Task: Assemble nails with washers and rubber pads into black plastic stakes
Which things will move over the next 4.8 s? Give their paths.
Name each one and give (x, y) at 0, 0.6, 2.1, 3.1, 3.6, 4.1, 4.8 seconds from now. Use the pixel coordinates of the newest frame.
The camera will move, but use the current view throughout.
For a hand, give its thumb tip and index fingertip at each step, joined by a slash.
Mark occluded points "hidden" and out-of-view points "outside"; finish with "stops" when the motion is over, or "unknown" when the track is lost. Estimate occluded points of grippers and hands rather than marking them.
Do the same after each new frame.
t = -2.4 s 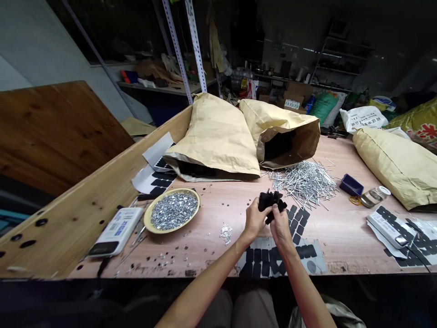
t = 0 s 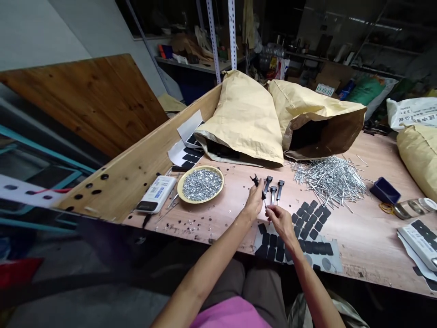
black plastic stake with nail: (268, 208) (260, 246) (251, 232) (258, 243) (259, 241) (263, 241) (268, 237)
left hand: (264, 174)/(268, 183) (258, 246)/(263, 247) (252, 232)/(258, 225) (257, 248)/(263, 244) (255, 244)/(264, 240) (256, 248)/(265, 241) (264, 239)/(267, 238)
right hand: (265, 208)/(264, 209) (265, 242)/(262, 237) (258, 225)/(260, 223) (262, 242)/(260, 243) (262, 239)/(261, 242) (264, 237)/(267, 249) (274, 226)/(272, 238)

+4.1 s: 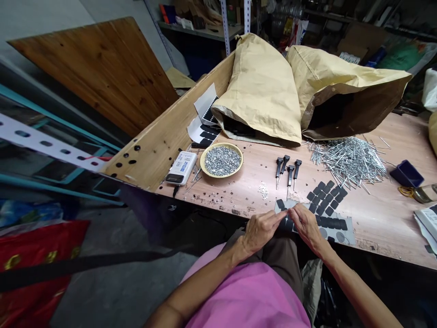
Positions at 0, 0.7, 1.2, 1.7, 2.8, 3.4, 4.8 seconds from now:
black plastic stake with nail: (287, 213) (292, 210) (318, 207) (342, 218) (343, 208) hidden hidden
black plastic stake with nail: (290, 175) (290, 175) (290, 175) (290, 175) (290, 175) (291, 178) (258, 217)
left hand: (280, 219)/(288, 214) (289, 211)/(291, 211) (307, 213)/(303, 202) (273, 216)/(277, 208) (275, 214)/(278, 209) (293, 188)/(286, 188) (257, 192)/(255, 198)
right hand: (289, 209)/(290, 221) (299, 200)/(295, 212) (325, 207)/(318, 207) (333, 205)/(325, 205) (334, 199)/(331, 203) (360, 247)/(353, 246) (268, 230)/(258, 210)

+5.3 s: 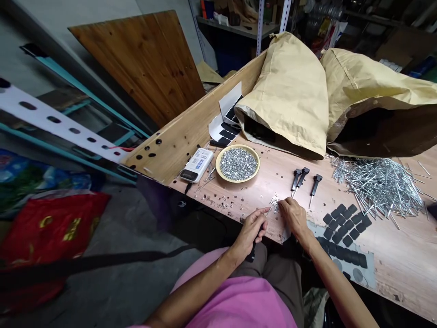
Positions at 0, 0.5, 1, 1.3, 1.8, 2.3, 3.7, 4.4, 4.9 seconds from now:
black plastic stake with nail: (253, 246) (267, 246) (283, 237) (290, 237) (293, 239) (296, 244) (303, 243) (314, 252) (315, 244)
left hand: (270, 217)/(271, 209) (288, 222)/(287, 219) (297, 233)/(294, 224) (300, 240)/(300, 231) (298, 242)/(299, 243) (303, 246)/(304, 250) (310, 248)/(311, 248) (325, 260)/(322, 258) (325, 253)/(322, 241)
right hand: (280, 205)/(278, 206) (291, 212)/(294, 212) (300, 232)/(295, 230) (304, 232)/(296, 229) (304, 239)/(294, 238) (309, 247)/(298, 244) (318, 246)/(307, 243) (326, 253)/(315, 253) (330, 244)/(322, 241)

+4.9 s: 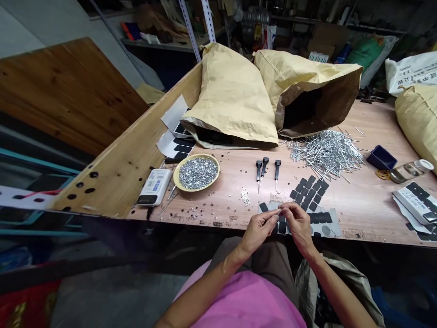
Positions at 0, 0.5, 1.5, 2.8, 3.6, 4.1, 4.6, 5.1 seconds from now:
black plastic stake with nail: (277, 214) (274, 208) (271, 205) (285, 215) (286, 213) (287, 214) stops
left hand: (280, 216)/(283, 210) (282, 203)/(284, 203) (275, 202)/(277, 200) (284, 219)/(291, 216) (285, 218)/(290, 214) (282, 219)/(289, 215) (287, 214)/(293, 211) (286, 213)/(292, 211)
right hand: (283, 208)/(279, 209) (283, 198)/(281, 198) (278, 197)/(273, 198) (290, 215)/(287, 216) (291, 212)/(290, 215) (291, 210)/(294, 219) (295, 209)/(291, 209) (294, 211)/(293, 206)

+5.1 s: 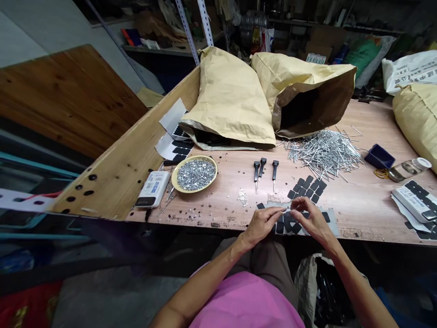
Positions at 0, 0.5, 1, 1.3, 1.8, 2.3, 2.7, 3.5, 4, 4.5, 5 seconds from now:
black plastic stake with nail: (285, 210) (284, 212) (286, 209) (282, 217) (319, 201) (326, 197) (321, 188) (320, 197) hidden hidden hidden
black plastic stake with nail: (274, 170) (274, 170) (274, 170) (274, 170) (274, 170) (274, 170) (274, 170) (274, 170) (274, 170) (271, 169) (242, 220)
left hand: (282, 212)/(288, 210) (284, 214)/(291, 212) (283, 212)/(287, 211) (286, 204)/(286, 201) (280, 207)/(279, 201) (256, 216)/(259, 208) (257, 215)/(261, 206) (257, 215)/(261, 207) (256, 215)/(260, 206) (254, 209)/(262, 202) (256, 215)/(261, 216)
right hand: (290, 210)/(289, 205) (290, 206)/(290, 210) (291, 202)/(294, 212) (283, 212)/(279, 211) (316, 193)/(312, 196) (310, 194)/(308, 197) (315, 190)/(310, 192) (307, 192)/(306, 198) (347, 261)/(346, 252) (277, 179)/(276, 183) (260, 208)/(263, 214)

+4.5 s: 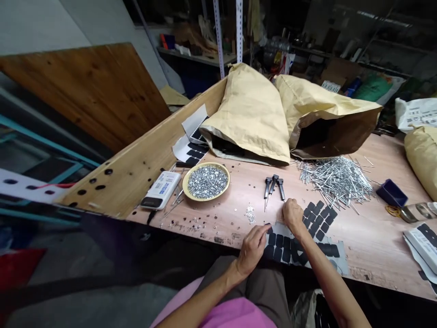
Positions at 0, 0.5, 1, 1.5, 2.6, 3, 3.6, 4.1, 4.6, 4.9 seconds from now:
black plastic stake with nail: (282, 190) (252, 246) (228, 232) (242, 231) (272, 245) (274, 250) (266, 252) (270, 249) (277, 252) (295, 248)
left hand: (264, 234)/(273, 227) (268, 243)/(272, 244) (241, 227)/(245, 223) (252, 223)/(256, 218) (283, 245)/(286, 239) (285, 250)/(288, 251) (285, 252)/(289, 248) (287, 247)/(292, 244) (293, 251)/(298, 251) (301, 238)/(301, 237)
right hand: (287, 202)/(285, 206) (273, 235)/(274, 243) (253, 210)/(252, 213) (261, 213)/(261, 214) (288, 239)/(283, 239) (290, 248)/(285, 248) (294, 250)/(287, 252) (299, 234)/(297, 255) (296, 240)/(296, 251) (302, 242)/(295, 241)

